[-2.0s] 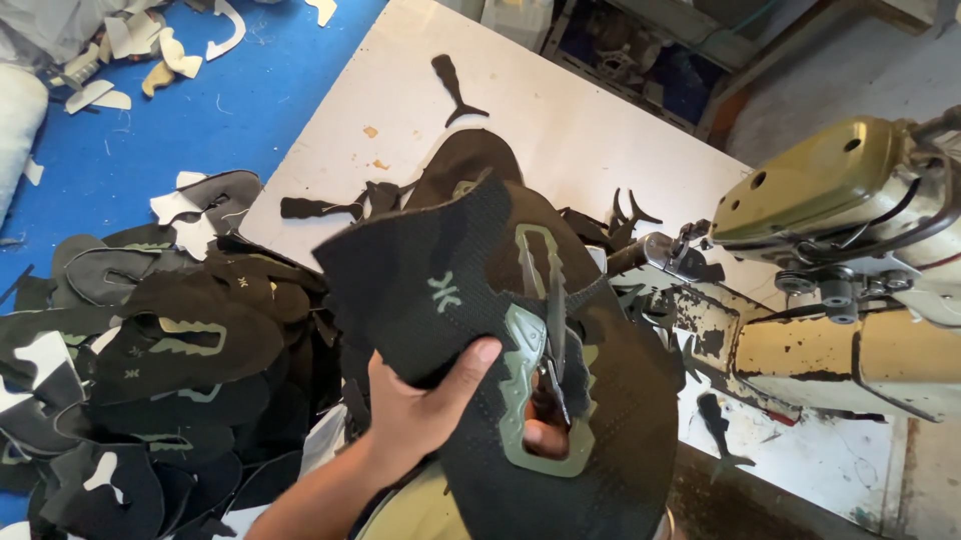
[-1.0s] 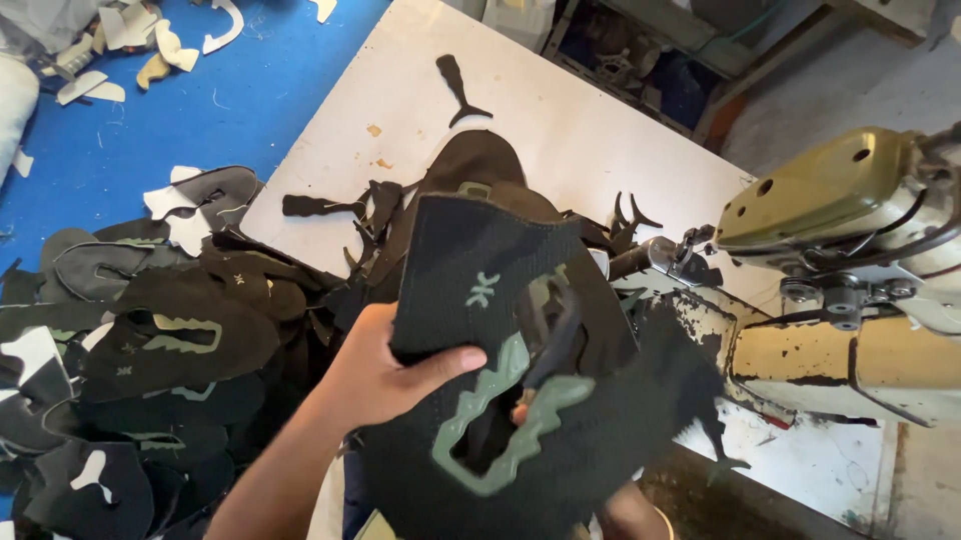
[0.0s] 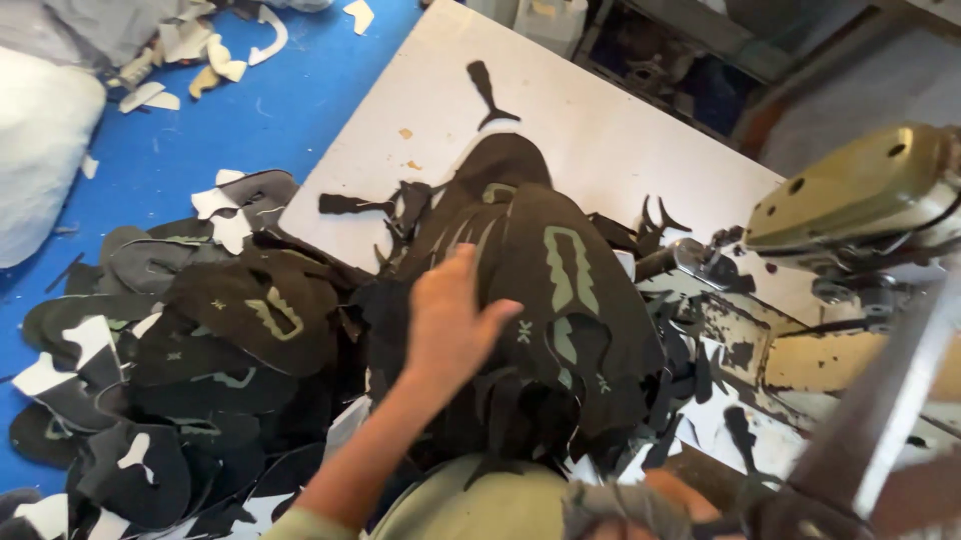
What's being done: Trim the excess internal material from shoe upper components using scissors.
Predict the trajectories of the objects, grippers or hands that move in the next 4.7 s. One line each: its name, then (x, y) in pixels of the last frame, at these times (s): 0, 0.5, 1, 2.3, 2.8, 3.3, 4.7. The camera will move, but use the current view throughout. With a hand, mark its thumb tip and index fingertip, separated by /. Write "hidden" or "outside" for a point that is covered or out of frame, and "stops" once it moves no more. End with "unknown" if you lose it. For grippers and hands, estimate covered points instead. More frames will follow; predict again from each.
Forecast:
metal scissors: hidden hidden (630, 426) (559, 326) (560, 338) (560, 347) (560, 395)
black shoe upper with green trim: (571, 293) (586, 293) (455, 171) (518, 268) (514, 278) (501, 272) (515, 297)
left hand: (507, 305)/(455, 247) (550, 339)/(531, 286) (416, 226)/(415, 197) (525, 350)/(519, 325) (522, 354)/(517, 344) (489, 325)/(487, 303) (497, 344)/(492, 311)

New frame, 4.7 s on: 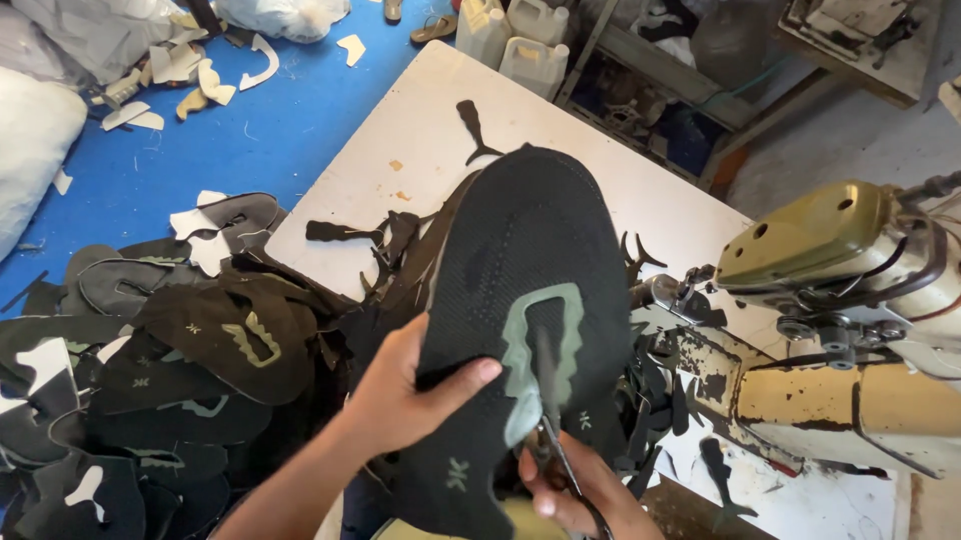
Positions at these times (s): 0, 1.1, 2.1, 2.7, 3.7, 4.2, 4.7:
metal scissors: (550, 420) (558, 412) (555, 406) (552, 422) (556, 348) (546, 355) (559, 356)
black shoe upper with green trim: (518, 330) (527, 329) (532, 361) (532, 378) (554, 348) (559, 351) (538, 360)
left hand: (490, 369)/(485, 336) (497, 381)/(490, 361) (511, 388)/(509, 324) (511, 377)/(511, 345) (502, 359)/(504, 291) (496, 381)/(499, 323) (501, 401)/(490, 310)
right hand: (532, 491)/(535, 478) (534, 477)/(532, 472) (536, 494)/(525, 404) (544, 494)/(523, 436) (574, 430)/(550, 370) (556, 472)/(538, 410) outside/(530, 531)

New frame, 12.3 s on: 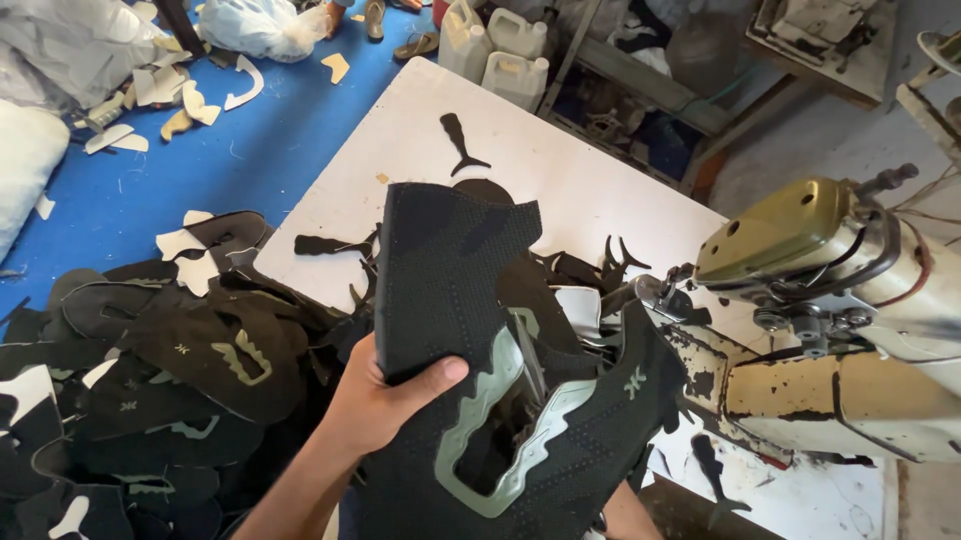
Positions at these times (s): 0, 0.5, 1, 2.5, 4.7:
metal scissors: hidden hidden (529, 323) (591, 417) (522, 344)
black shoe upper with green trim: (480, 405) (475, 405) (452, 394) (274, 352) (274, 352)
black shoe upper with green trim: (533, 318) (533, 318) (533, 318) (578, 368) (429, 275)
left hand: (455, 368)/(452, 354) (457, 387)/(455, 379) (390, 374)/(381, 363) (502, 388)/(496, 339) (470, 360)/(469, 343)

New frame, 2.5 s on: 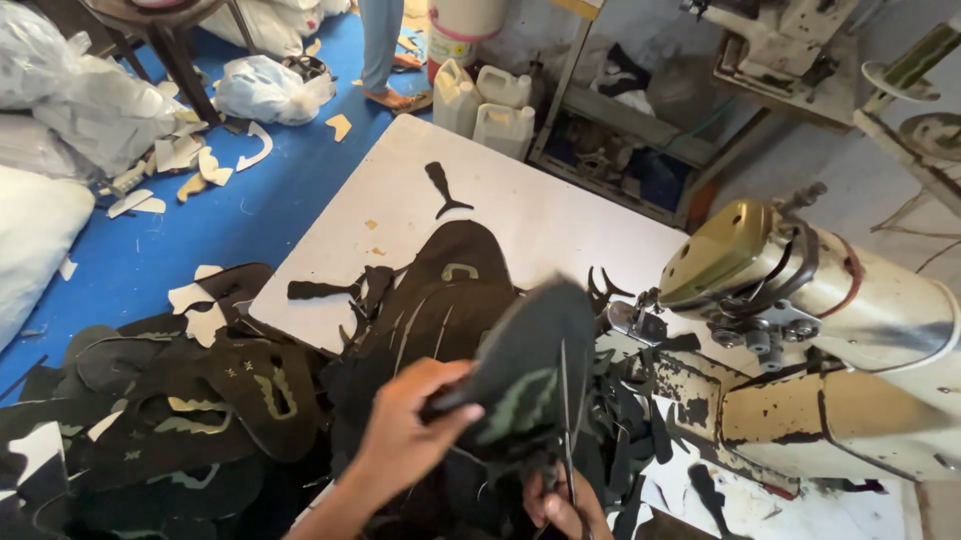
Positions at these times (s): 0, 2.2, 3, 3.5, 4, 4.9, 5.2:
metal scissors: (568, 442) (509, 375) hidden hidden hidden (504, 440) (500, 446)
black shoe upper with green trim: (526, 387) (381, 305) (394, 318) (394, 322) (386, 327) (421, 333) (421, 339)
left hand: (471, 413)/(463, 365) (434, 386)/(435, 370) (437, 410)/(436, 396) (442, 413)/(441, 398) (420, 403)/(425, 386) (413, 394)/(419, 380) (408, 395)/(415, 372)
right hand: (553, 492)/(536, 491) (506, 536)/(501, 502) unknown

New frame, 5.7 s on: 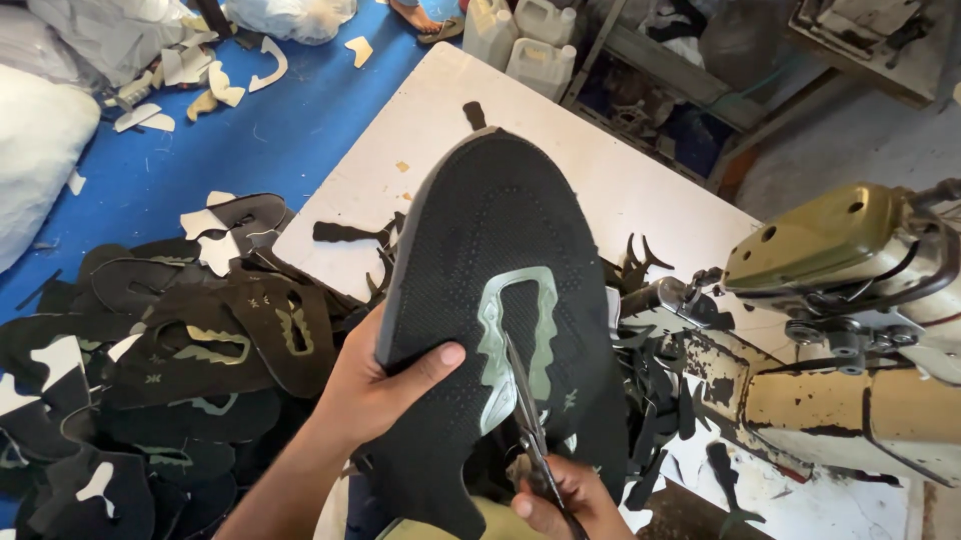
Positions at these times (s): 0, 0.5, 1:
black shoe upper with green trim: (503, 322) (514, 334) (523, 350)
left hand: (453, 350)/(455, 313) (468, 367)/(470, 333) (480, 383)/(485, 341)
right hand: (521, 497)/(544, 506) (523, 488)/(524, 482) (528, 493)/(522, 471)

